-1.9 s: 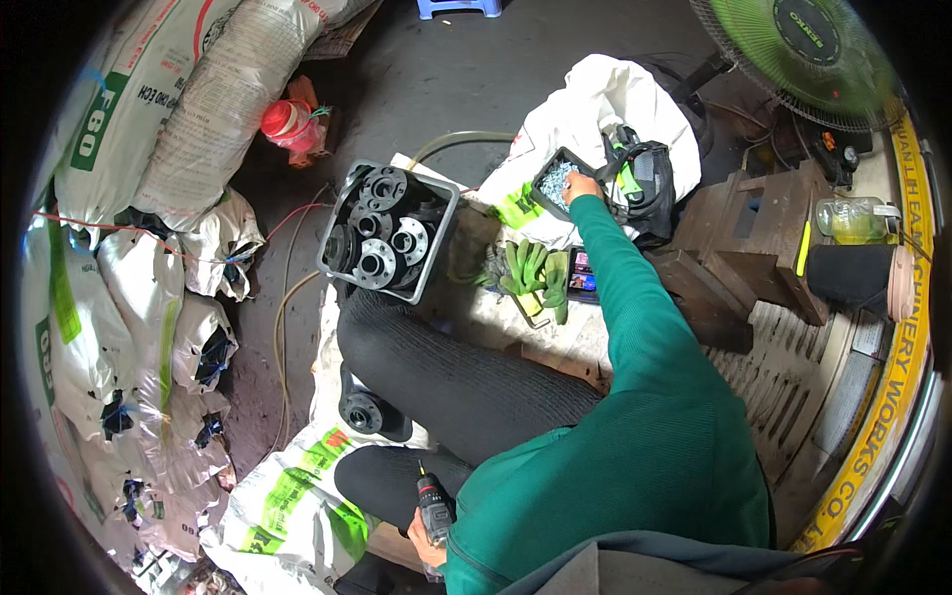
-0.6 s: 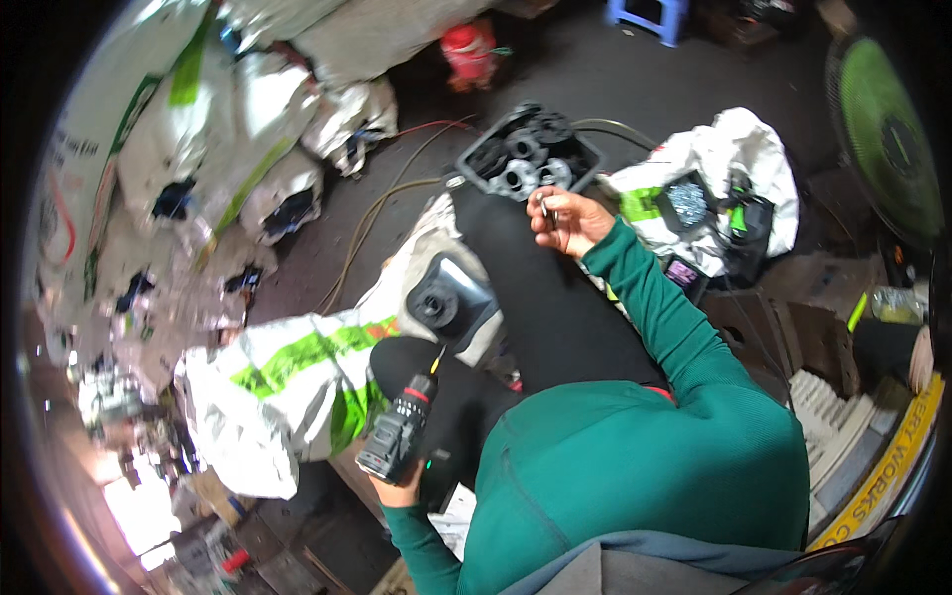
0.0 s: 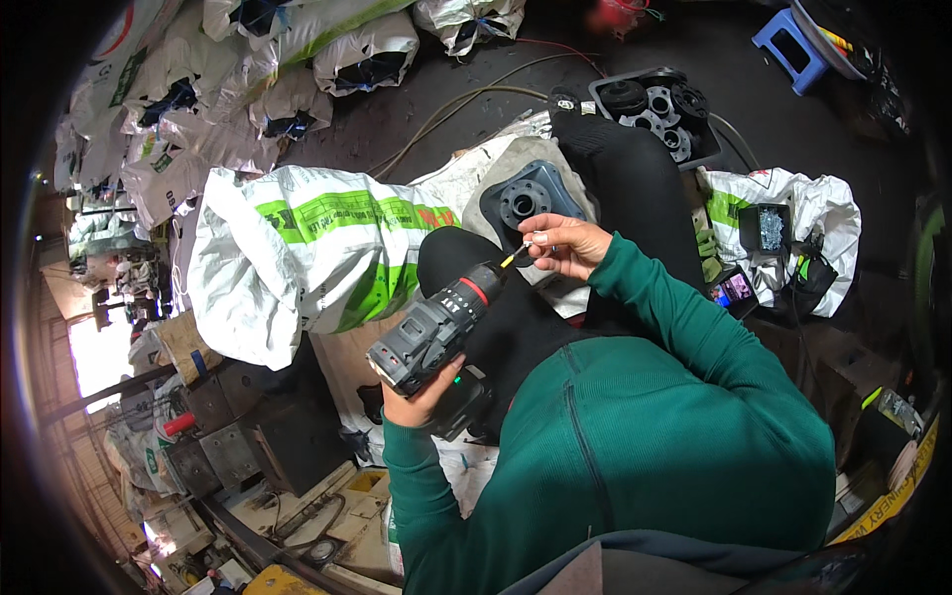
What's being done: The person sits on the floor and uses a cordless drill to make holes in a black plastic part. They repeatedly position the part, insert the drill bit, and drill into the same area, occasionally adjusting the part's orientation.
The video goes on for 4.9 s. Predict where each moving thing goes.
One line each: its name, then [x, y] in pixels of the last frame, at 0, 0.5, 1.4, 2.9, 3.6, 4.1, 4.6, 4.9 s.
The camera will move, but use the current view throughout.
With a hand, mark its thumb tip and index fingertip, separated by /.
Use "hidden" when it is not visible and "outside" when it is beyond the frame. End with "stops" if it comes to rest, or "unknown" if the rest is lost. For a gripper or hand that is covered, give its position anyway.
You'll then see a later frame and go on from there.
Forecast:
cordless drill: [431, 333] [440, 331] [441, 248] [444, 222] [446, 216] [458, 214] [463, 211] [451, 235]
left hand: [459, 363]/[439, 338] [463, 362]/[443, 331] [459, 279]/[444, 254] [454, 250]/[438, 229] [455, 242]/[444, 221] [469, 241]/[457, 215] [475, 235]/[464, 214] [474, 261]/[456, 234]
right hand: [538, 237]/[523, 230] [540, 241]/[525, 236] [542, 213]/[533, 212] [525, 204]/[528, 209] [525, 210]/[532, 213] [530, 216]/[538, 220] [531, 213]/[540, 216] [553, 196]/[544, 202]

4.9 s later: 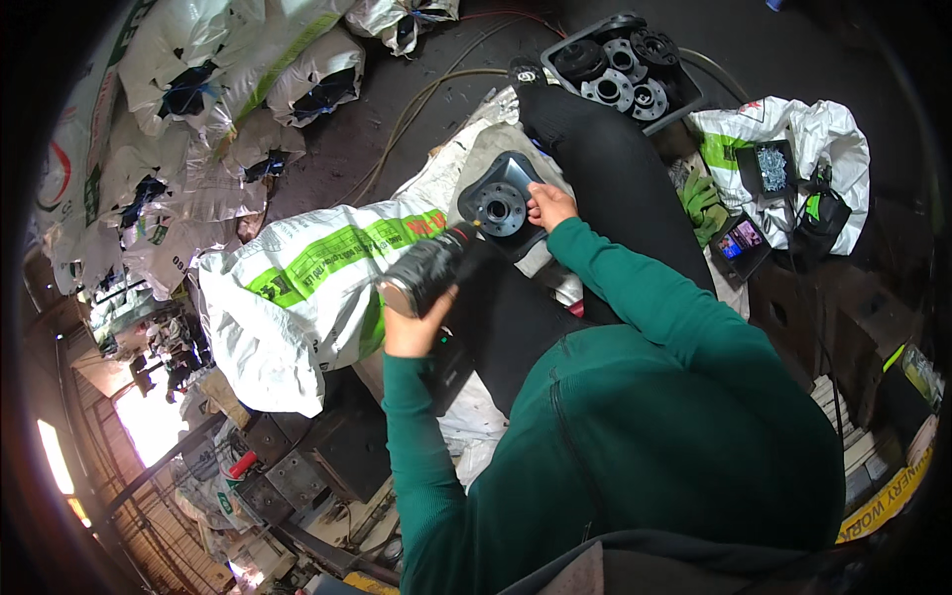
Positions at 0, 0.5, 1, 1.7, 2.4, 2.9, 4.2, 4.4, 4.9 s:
cordless drill: [425, 272] [449, 296] [446, 306] [473, 321] [446, 267] [455, 261] [444, 285] [463, 301] [449, 294]
handful of small screws: hidden [512, 233] [505, 240] [508, 251] hidden hidden [532, 218] [526, 223] [517, 231]
left hand: [452, 292]/[431, 268] [478, 320]/[456, 296] [473, 328]/[455, 304] [477, 333]/[465, 298] [462, 292]/[447, 270] [467, 288]/[452, 258] [467, 315]/[446, 283] [490, 325]/[472, 296] [475, 324]/[460, 295]
right hand: [529, 187]/[523, 193] [514, 219]/[495, 216] [513, 222]/[502, 222] [512, 236]/[501, 240] [515, 198]/[521, 206] [516, 200]/[518, 208] [529, 201]/[516, 193] [530, 210]/[511, 198] [517, 232]/[496, 204]

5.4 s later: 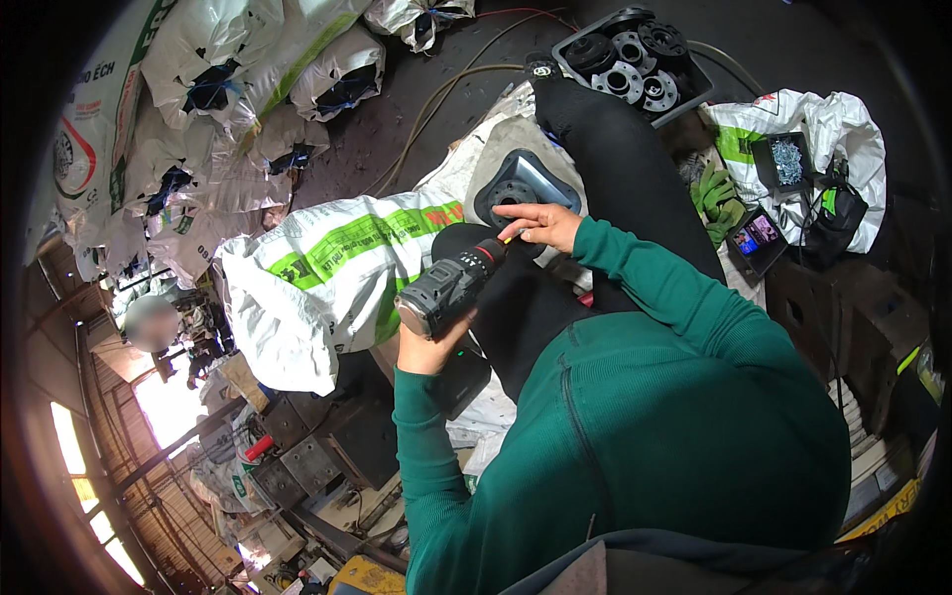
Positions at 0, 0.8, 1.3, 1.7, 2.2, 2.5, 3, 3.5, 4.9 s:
cordless drill: [445, 290] [457, 293] [464, 247] [477, 229] [492, 230] [488, 233] [491, 233] [474, 228] [466, 249]
left hand: [470, 317]/[453, 292] [473, 320]/[463, 295] [482, 274]/[466, 247] [492, 255]/[479, 233] [485, 261]/[482, 239] [485, 264]/[483, 233] [485, 263]/[482, 239] [490, 256]/[480, 228] [485, 268]/[474, 236]
right hand: [524, 239]/[496, 212] [526, 247]/[491, 229] [545, 186]/[537, 174] [522, 191]/[530, 196] [517, 194]/[529, 203] [516, 193]/[528, 203] [516, 192]/[527, 203] [516, 192]/[528, 198] [531, 194]/[530, 188]

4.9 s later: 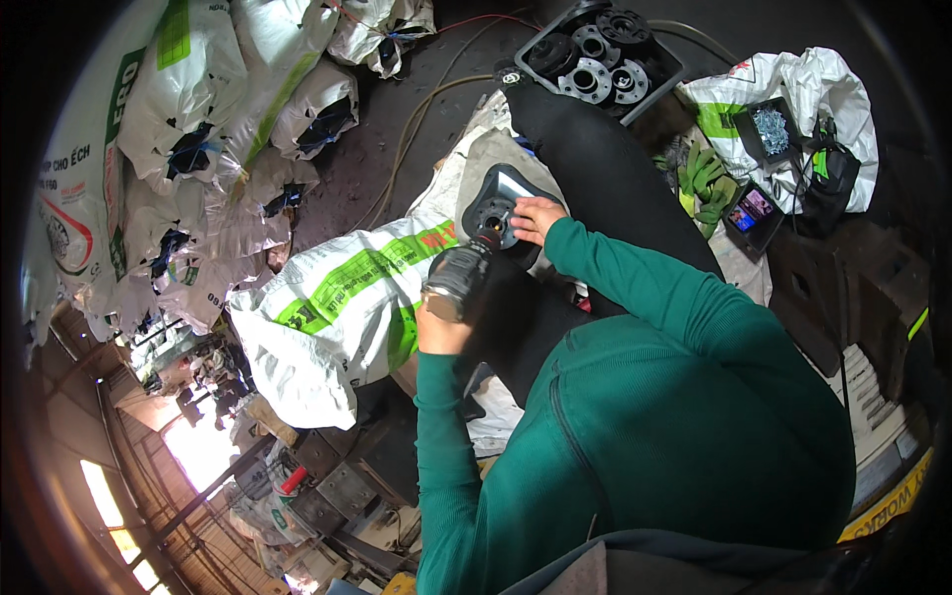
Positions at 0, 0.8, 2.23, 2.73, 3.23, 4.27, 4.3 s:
cordless drill: [457, 278] [445, 239] [367, 471] [382, 377] [487, 177] [519, 185] [517, 188]
black plastic part with round flange: [501, 213] [510, 220] [447, 362] [466, 349] [485, 336] stops
left hand: [477, 294]/[463, 265] [462, 260]/[450, 239] [395, 466]/[384, 460] [413, 397]/[397, 376] [337, 542]/[313, 570] outside outside
right hand: [517, 208]/[515, 201] [506, 217]/[514, 208] [442, 385]/[436, 376] [461, 409]/[432, 370] [511, 214]/[477, 169] [559, 180]/[525, 158] [557, 182]/[523, 161]

